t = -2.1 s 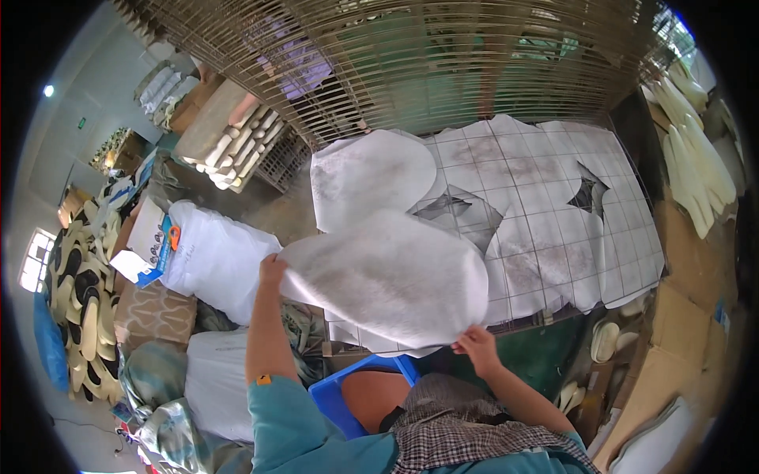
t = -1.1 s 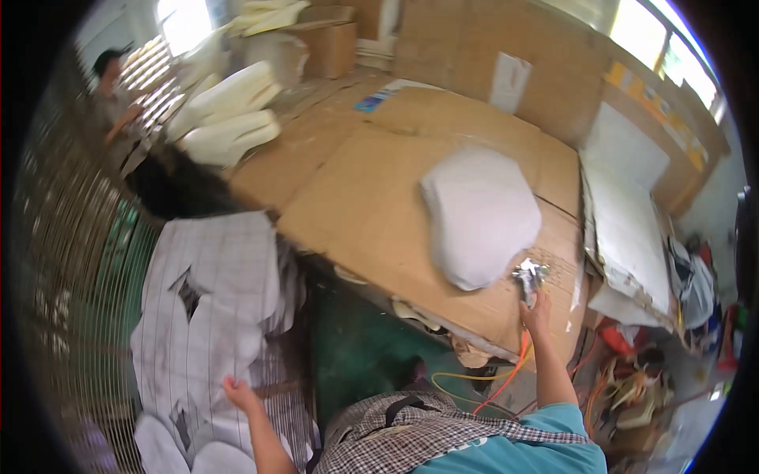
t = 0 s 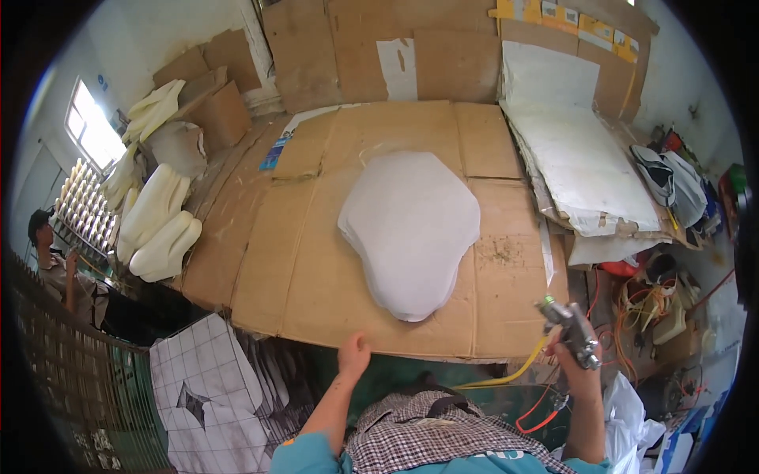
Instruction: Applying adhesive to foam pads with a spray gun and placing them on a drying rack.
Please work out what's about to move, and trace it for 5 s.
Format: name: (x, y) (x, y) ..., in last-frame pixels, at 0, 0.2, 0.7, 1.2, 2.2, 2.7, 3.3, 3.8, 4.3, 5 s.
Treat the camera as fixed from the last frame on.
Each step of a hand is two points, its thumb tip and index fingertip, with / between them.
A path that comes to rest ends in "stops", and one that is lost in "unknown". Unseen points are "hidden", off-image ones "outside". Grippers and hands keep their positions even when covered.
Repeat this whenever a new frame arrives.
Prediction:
metal spray gun: (572, 332) (569, 368) (571, 379) (578, 361) (579, 336) (582, 322) (575, 337) (583, 351) (577, 384) (603, 358)
white foam pad: (410, 230) (410, 230) (410, 230) (410, 230) (410, 230) (410, 228) (275, 315) (231, 356) (235, 355) (239, 352)
left hand: (366, 345)/(362, 335) (342, 366)/(341, 361) (349, 363)/(348, 358) (356, 339)/(354, 336) (389, 294)/(385, 292) (401, 293)/(394, 290) (228, 318)/(224, 301) (207, 349)/(189, 336) (199, 345)/(179, 334) (212, 347)/(187, 335)
right hand: (554, 352)/(564, 316) (556, 383)/(563, 347) (557, 394)/(562, 360) (568, 374)/(575, 340) (566, 355)/(572, 322) (571, 342)/(576, 323) (561, 355)/(565, 326) (570, 371)/(575, 345) (565, 402)/(571, 368) (587, 380)/(598, 349)

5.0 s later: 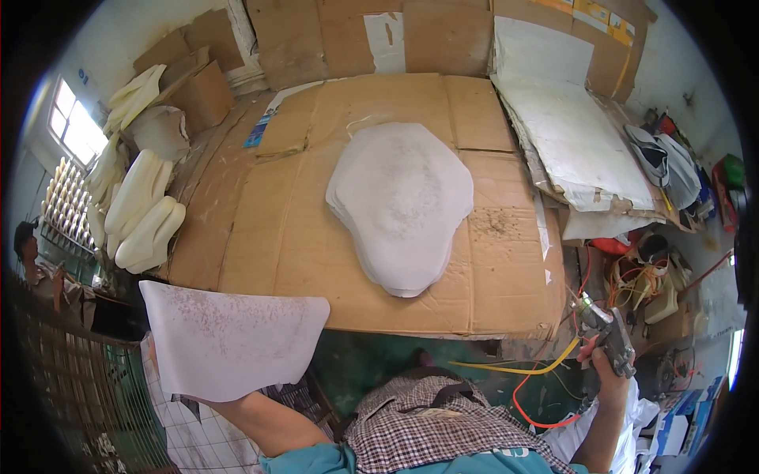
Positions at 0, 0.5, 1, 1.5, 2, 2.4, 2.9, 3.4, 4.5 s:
metal spray gun: (608, 334) (593, 307) (571, 289) (468, 246) stops
white foam pad: (229, 339) (233, 336) (223, 349) (185, 433) (224, 452) (241, 465) outside (190, 468) (190, 468)
left hand: (199, 335)/(172, 325) (184, 341)/(176, 325) (164, 365)/(162, 340) (149, 434)/(130, 404) outside outside outside outside outside
right hand: (593, 356)/(602, 324) (583, 327)/(582, 314) (561, 303)/(560, 277) (388, 290)/(383, 292) (284, 356)/(268, 356) (221, 350)/(207, 343) (155, 410)/(147, 403) (213, 415)/(213, 409) (242, 415)/(242, 411)

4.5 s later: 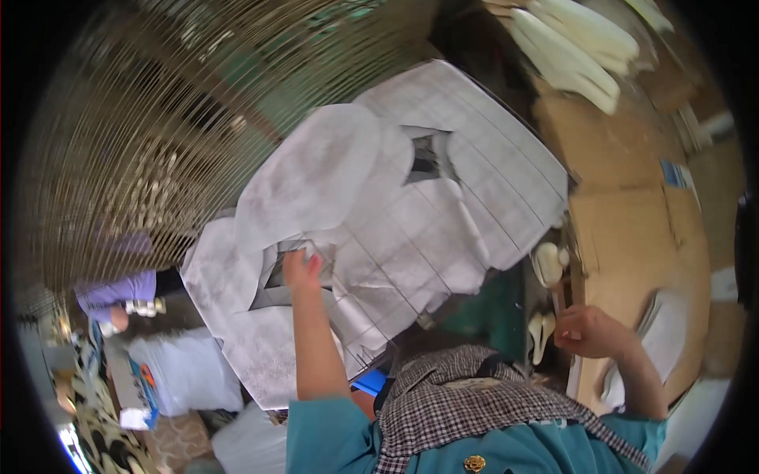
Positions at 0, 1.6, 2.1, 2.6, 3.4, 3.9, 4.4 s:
white foam pad: (308, 175) (308, 175) (308, 175) (308, 175) (309, 174) (310, 171) (321, 166)
left hand: (300, 251)/(292, 249) (416, 418)/(418, 419) (396, 387)/(399, 388) (421, 353)/(422, 351) (366, 168)/(362, 164) (376, 157)/(368, 152) (439, 267)/(437, 254)

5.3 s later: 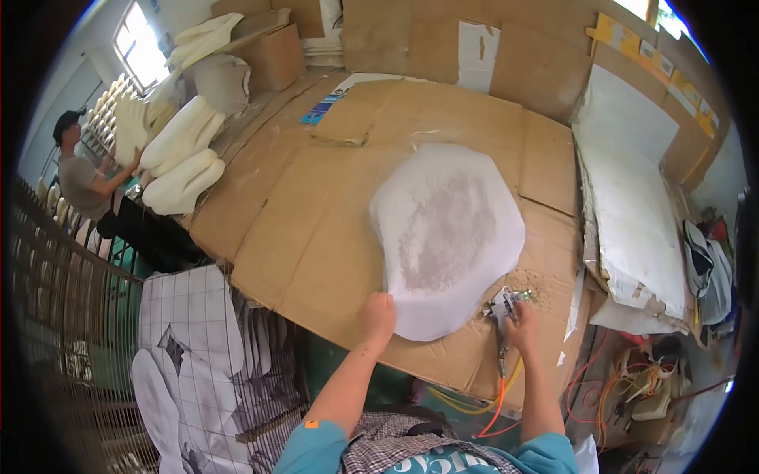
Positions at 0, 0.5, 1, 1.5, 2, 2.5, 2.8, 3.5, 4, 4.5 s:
metal spray gun: (504, 308) (506, 312) (506, 312) hidden hidden hidden hidden (498, 302) (502, 303) (507, 432)
white foam pad: (446, 235) (439, 249) (428, 276) (400, 290) (288, 288) (145, 308) (152, 320) stops
left hand: (392, 299)/(385, 301) (367, 296)/(366, 274) (325, 321)/(330, 300) (310, 326)/(316, 306) (207, 332)/(211, 311) (145, 369)/(143, 361) (164, 370)/(162, 370) (272, 324)/(260, 309) (433, 318)/(430, 292) (317, 350)/(318, 343)
right hand: (502, 324)/(515, 302) (507, 245)/(515, 235) (491, 237)/(502, 221) (477, 230)/(486, 220) (325, 204)/(324, 203) (140, 228)/(144, 221) (178, 251)/(179, 244) (506, 304)/(526, 292) (499, 337)/(513, 313) (499, 437)/(522, 400)

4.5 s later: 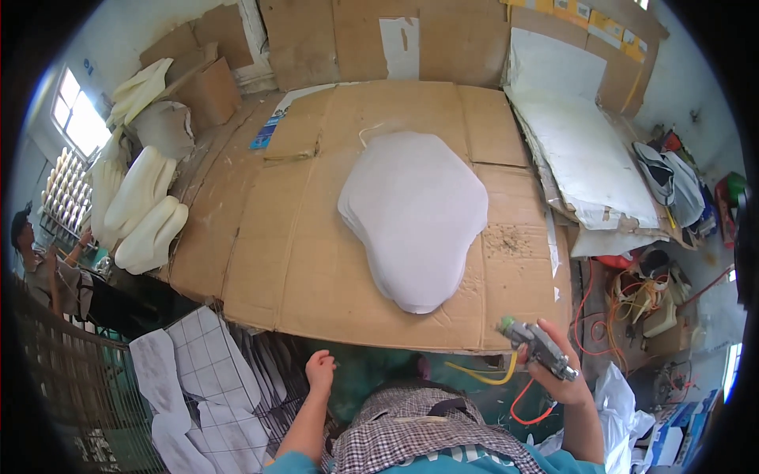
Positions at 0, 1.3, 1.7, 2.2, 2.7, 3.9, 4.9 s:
metal spray gun: (540, 346) (589, 376) (597, 349) (596, 332) (582, 346) (587, 396) (596, 357)
white foam pad: (414, 217) (414, 217) (413, 218) (411, 218) (305, 277) (250, 348) (257, 338)
left hand: (330, 357)/(328, 351) (331, 348)/(331, 344) (392, 287)/(384, 279) (394, 281)/(390, 280) (245, 277)/(237, 262) (179, 362)/(166, 331) (185, 339)/(192, 308)
right hand: (532, 365)/(539, 324) (573, 394)/(583, 360) (581, 368)/(593, 334) (585, 348)/(591, 319) (574, 362)/(576, 328) (575, 412)/(588, 376) (584, 378)/(593, 347)

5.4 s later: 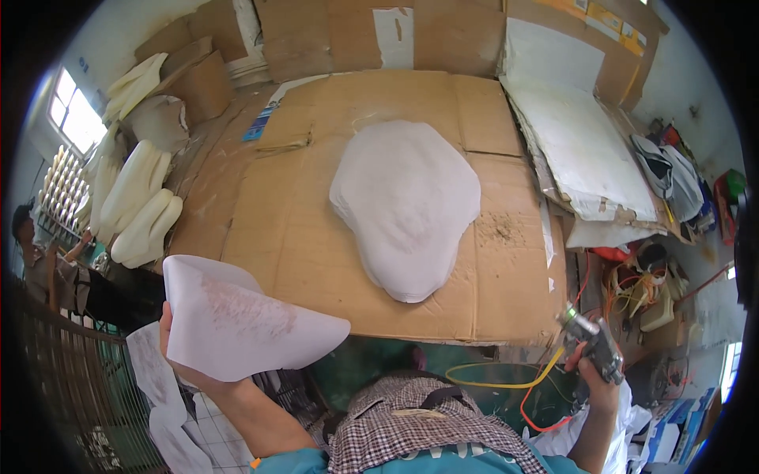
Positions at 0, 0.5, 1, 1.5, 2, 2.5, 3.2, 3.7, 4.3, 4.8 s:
metal spray gun: (594, 342) (492, 237) (473, 247) (473, 247) (473, 247) (473, 247) (473, 247) (473, 247) hidden hidden
white foam pad: (243, 320) (228, 313) (223, 396) (220, 460) (242, 463) (230, 452) stops
white foam pad: (406, 206) (406, 206) (406, 206) (406, 206) (406, 206) (406, 206) (402, 204) (413, 214) (254, 319) (205, 356)
left hand: (174, 322)/(175, 292) (168, 321)/(168, 301) (163, 453)/(158, 439) outside outside outside (395, 292)/(390, 289) (374, 309)/(370, 303) (214, 387)/(209, 377) (235, 414)/(230, 408)
right hand: (582, 360)/(588, 336) (485, 233)/(488, 208) (279, 302)/(269, 299) (245, 414)/(237, 411) (259, 419)/(258, 419) (280, 381)/(274, 376) (403, 275)/(408, 271) (465, 193)/(473, 181) (242, 216)/(240, 215) (181, 296)/(181, 295)

